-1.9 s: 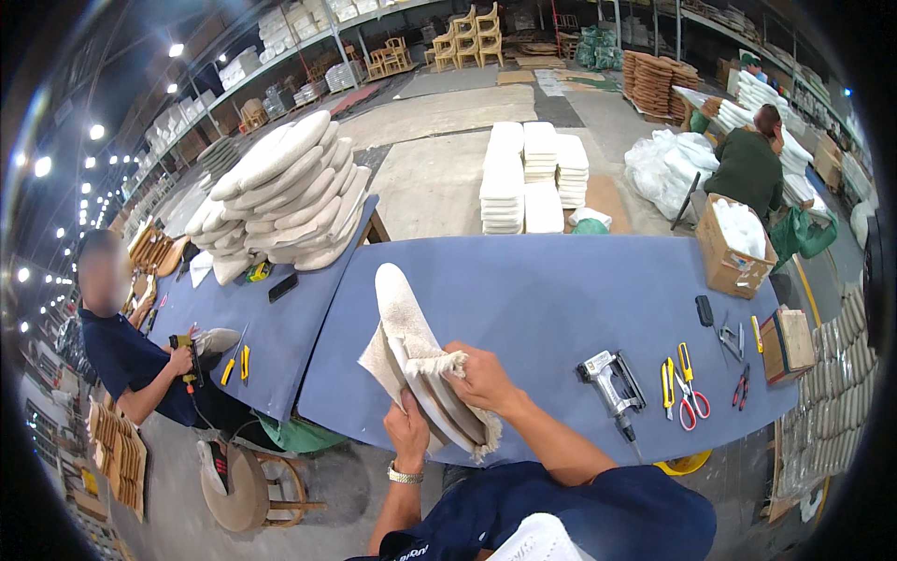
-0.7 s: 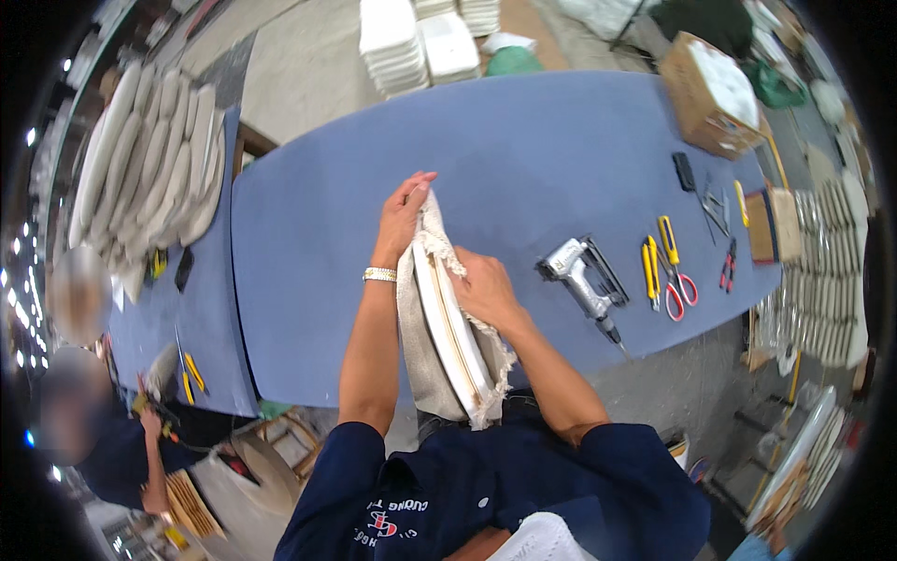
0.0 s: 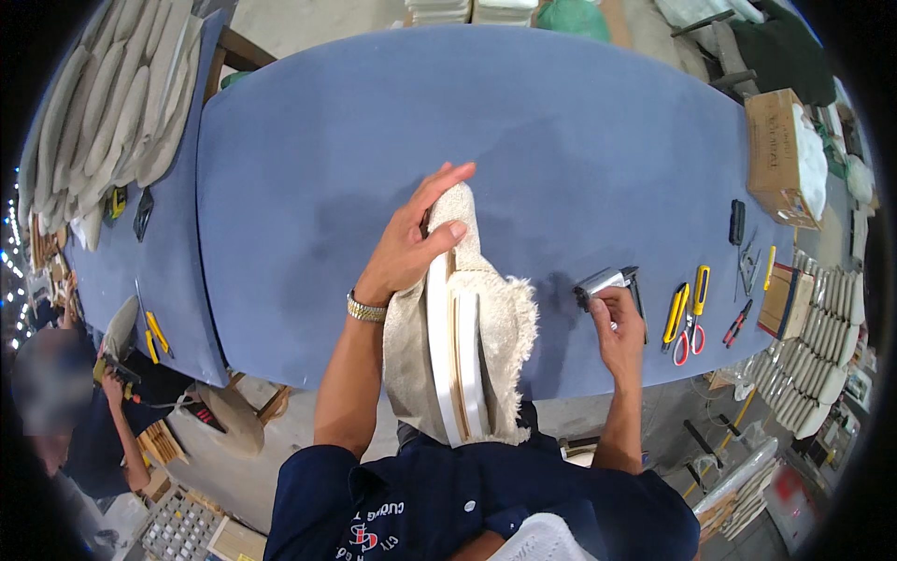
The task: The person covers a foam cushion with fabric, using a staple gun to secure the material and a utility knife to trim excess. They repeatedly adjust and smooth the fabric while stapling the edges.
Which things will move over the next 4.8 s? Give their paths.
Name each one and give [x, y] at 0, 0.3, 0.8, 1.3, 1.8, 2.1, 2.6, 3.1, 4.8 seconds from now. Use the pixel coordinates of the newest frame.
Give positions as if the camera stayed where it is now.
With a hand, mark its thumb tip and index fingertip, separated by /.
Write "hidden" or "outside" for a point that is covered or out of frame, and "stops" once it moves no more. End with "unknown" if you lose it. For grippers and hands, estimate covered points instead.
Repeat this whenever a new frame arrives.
cushion with beige fabric cover: [455, 323] [473, 335] [467, 326] [464, 306] [460, 298] [464, 315] [438, 298] [427, 296] [439, 434]
silver pneumatic staple gun: [611, 292] [611, 293] [607, 277] [567, 275] [568, 266] [556, 235] [559, 248] [568, 265] [594, 439]
left hand: [461, 228]/[464, 170] [467, 222]/[465, 165] [480, 234]/[478, 170] [478, 238]/[480, 171] [475, 226]/[480, 165] [475, 136]/[503, 181] [450, 152]/[486, 190] [435, 150]/[478, 184] [487, 452]/[359, 413]
right hand: [588, 312]/[593, 298] [592, 315]/[616, 279] [578, 300]/[576, 231] [537, 297]/[513, 207] [529, 290]/[495, 190] [522, 271]/[481, 186] [490, 266]/[459, 184] [483, 279]/[463, 187] [431, 356]/[331, 260]

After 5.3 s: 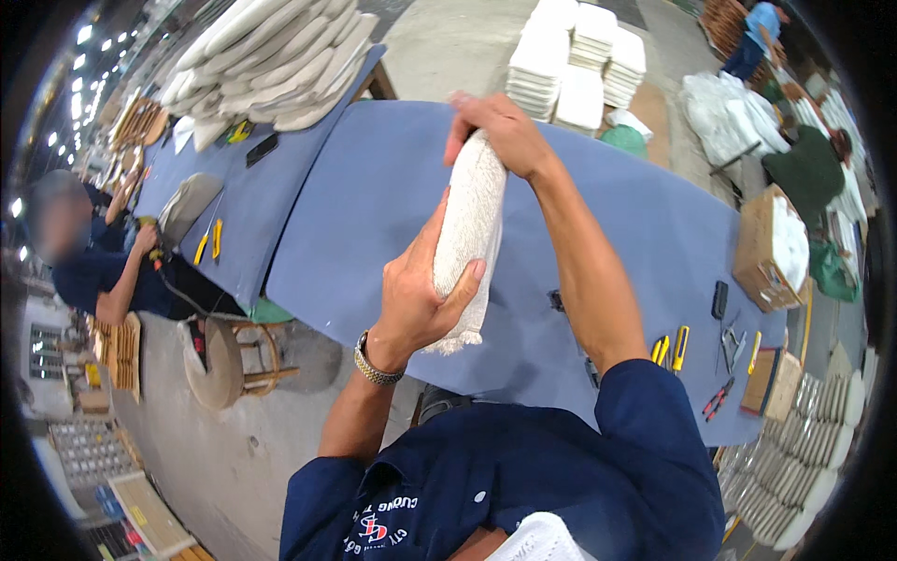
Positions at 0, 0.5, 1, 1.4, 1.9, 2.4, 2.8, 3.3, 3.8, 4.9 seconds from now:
cushion with beige fabric cover: [469, 231] [410, 337] [463, 332] [485, 343] [481, 329] [497, 327] [501, 331] [486, 336] [482, 346] [494, 337]
left hand: [482, 268]/[447, 195] [350, 408]/[334, 367] [403, 410]/[392, 380] [416, 357]/[416, 352] [436, 323]/[434, 319] [487, 280]/[471, 283] [493, 277]/[479, 290] [477, 294]/[468, 303] [459, 312]/[454, 319] [510, 260]/[498, 267]
right hand: [455, 104]/[456, 155] [508, 239]/[497, 262] [552, 230]/[537, 236] [562, 260]/[555, 260] [556, 265]/[551, 263] [549, 277]/[545, 272] [543, 287]/[538, 278] [502, 327]/[495, 322] [477, 343]/[479, 333] [547, 269]/[536, 276]

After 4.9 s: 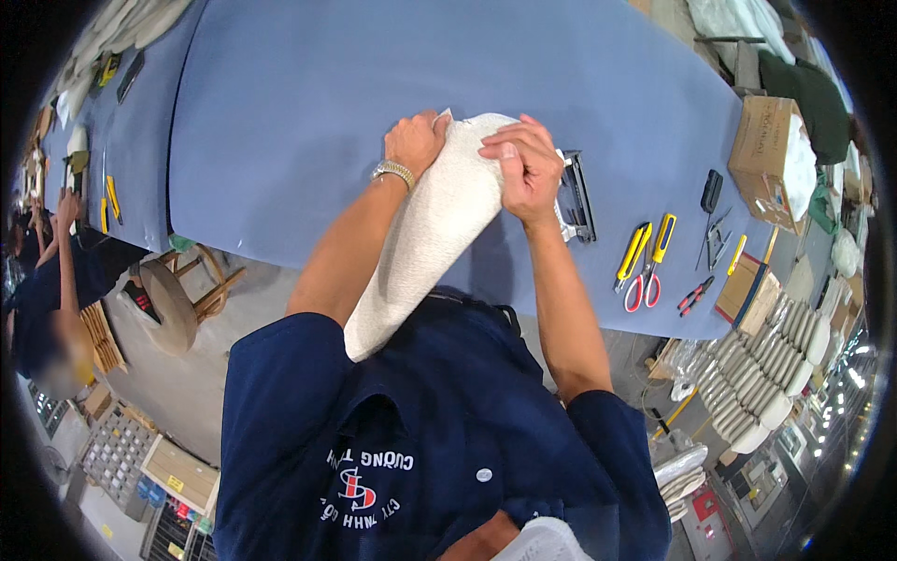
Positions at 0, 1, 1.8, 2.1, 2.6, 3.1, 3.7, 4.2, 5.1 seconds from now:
cushion with beige fabric cover: [435, 224] [441, 165] [514, 204] [522, 216] [295, 158] [132, 193] [94, 189] stops
left hand: [449, 115]/[433, 123] [330, 54]/outside [403, 240]/[440, 208] [544, 261]/[568, 128] [221, 221]/[218, 142] [81, 232]/[91, 173] [68, 226]/[73, 165] [73, 230]/[78, 168] [84, 218]/[82, 168]
right hand: [503, 140]/[485, 148] [498, 156]/[447, 119] [643, 249]/[623, 83] [677, 230]/[654, 99] [385, 13]/[434, 12] [102, 79]/[147, 81] [77, 105]/[108, 99] [69, 123]/[96, 114] [77, 115]/[97, 113]

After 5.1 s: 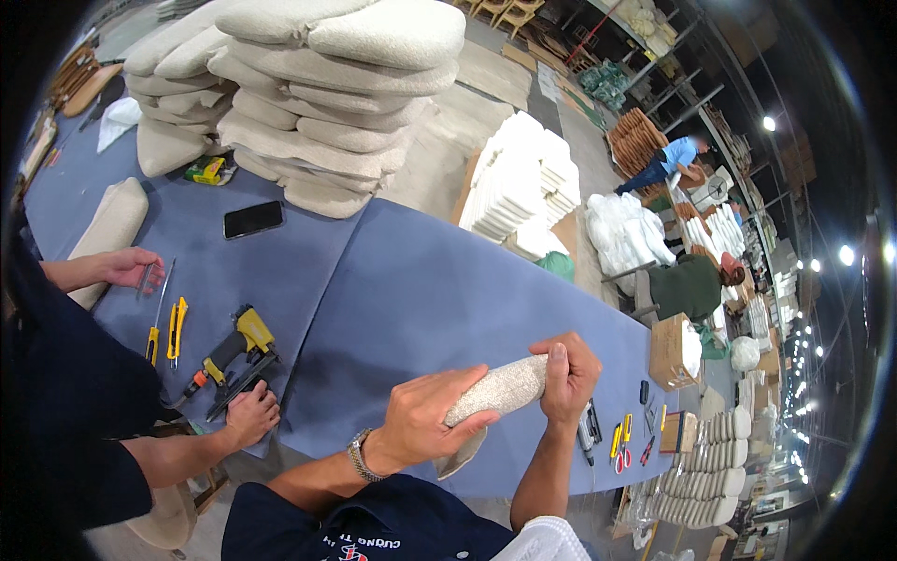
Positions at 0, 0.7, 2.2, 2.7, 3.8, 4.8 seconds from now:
cushion with beige fabric cover: [493, 396] [482, 398] [568, 414] [552, 401] [463, 458] [491, 454]
left hand: [497, 418]/[481, 372] [488, 400]/[473, 359] [617, 364]/[589, 356] [590, 370]/[593, 332] [388, 489]/[376, 477] [414, 492]/[405, 482]
right hand: [554, 344]/[539, 349] [547, 320]/[530, 329] [612, 324]/[597, 336] [576, 311]/[559, 300] [527, 409]/[517, 398] [568, 395]/[559, 393]

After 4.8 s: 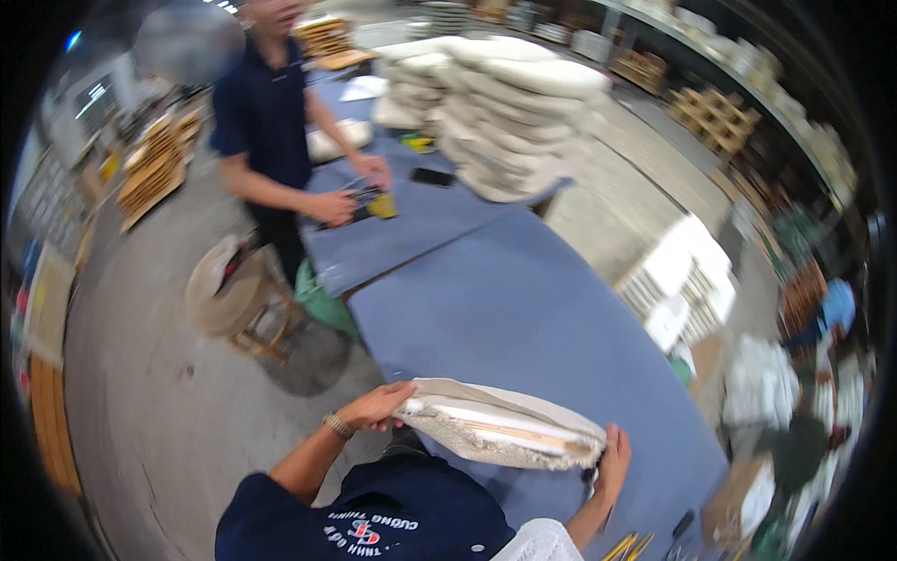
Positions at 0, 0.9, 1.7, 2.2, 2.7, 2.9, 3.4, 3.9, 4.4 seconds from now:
cushion with beige fabric cover: [502, 425] [516, 408] [539, 415] [535, 408] [529, 412] [527, 417] [533, 434] [530, 444] [526, 448]
left hand: [415, 385]/[417, 392] [434, 393]/[432, 376] [463, 408]/[459, 378] [457, 409]/[453, 379] [454, 412]/[453, 382] [440, 414]/[451, 383] [435, 422]/[445, 386] [424, 428]/[435, 389] [423, 432]/[432, 393]
right hand: [609, 430]/[604, 430] [614, 446]/[633, 428] [619, 477]/[626, 446] [479, 413]/[486, 408] [460, 427]/[473, 413] [455, 440]/[457, 427] [591, 461]/[594, 466] [601, 477]/[601, 477] [589, 483]/[595, 482]

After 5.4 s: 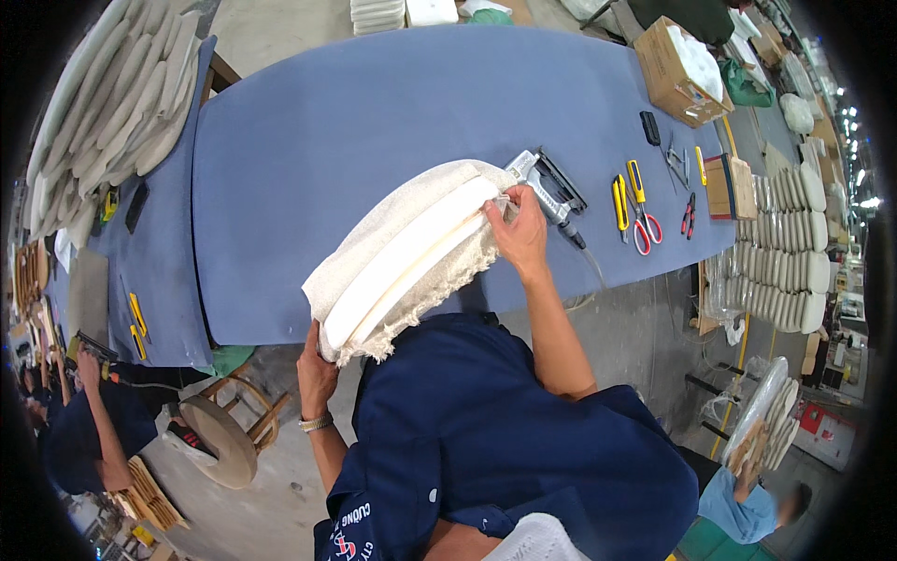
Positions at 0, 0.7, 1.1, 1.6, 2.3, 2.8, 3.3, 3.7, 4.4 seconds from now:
cushion with beige fabric cover: [413, 255] [417, 296] [426, 284] [427, 284] [435, 272] [433, 274] [430, 278] [431, 272] [433, 262]
silver pneumatic staple gun: [548, 189] [548, 189] [548, 189] [548, 189] [548, 189] [557, 195] [530, 256] [527, 258] [525, 248]
left hand: [349, 346]/[316, 319] [393, 327]/[384, 255] [471, 244]/[496, 200] [467, 249]/[490, 212] [466, 252]/[485, 209] [469, 250]/[489, 211] [465, 248]/[490, 210] stops
right hand: [495, 202]/[509, 196] [499, 230]/[500, 230] [499, 233]/[501, 233] [489, 221]/[491, 241] [499, 219]/[504, 232] [542, 204]/[555, 184] [515, 281]/[523, 227] [512, 283]/[523, 230] [511, 276]/[517, 225]

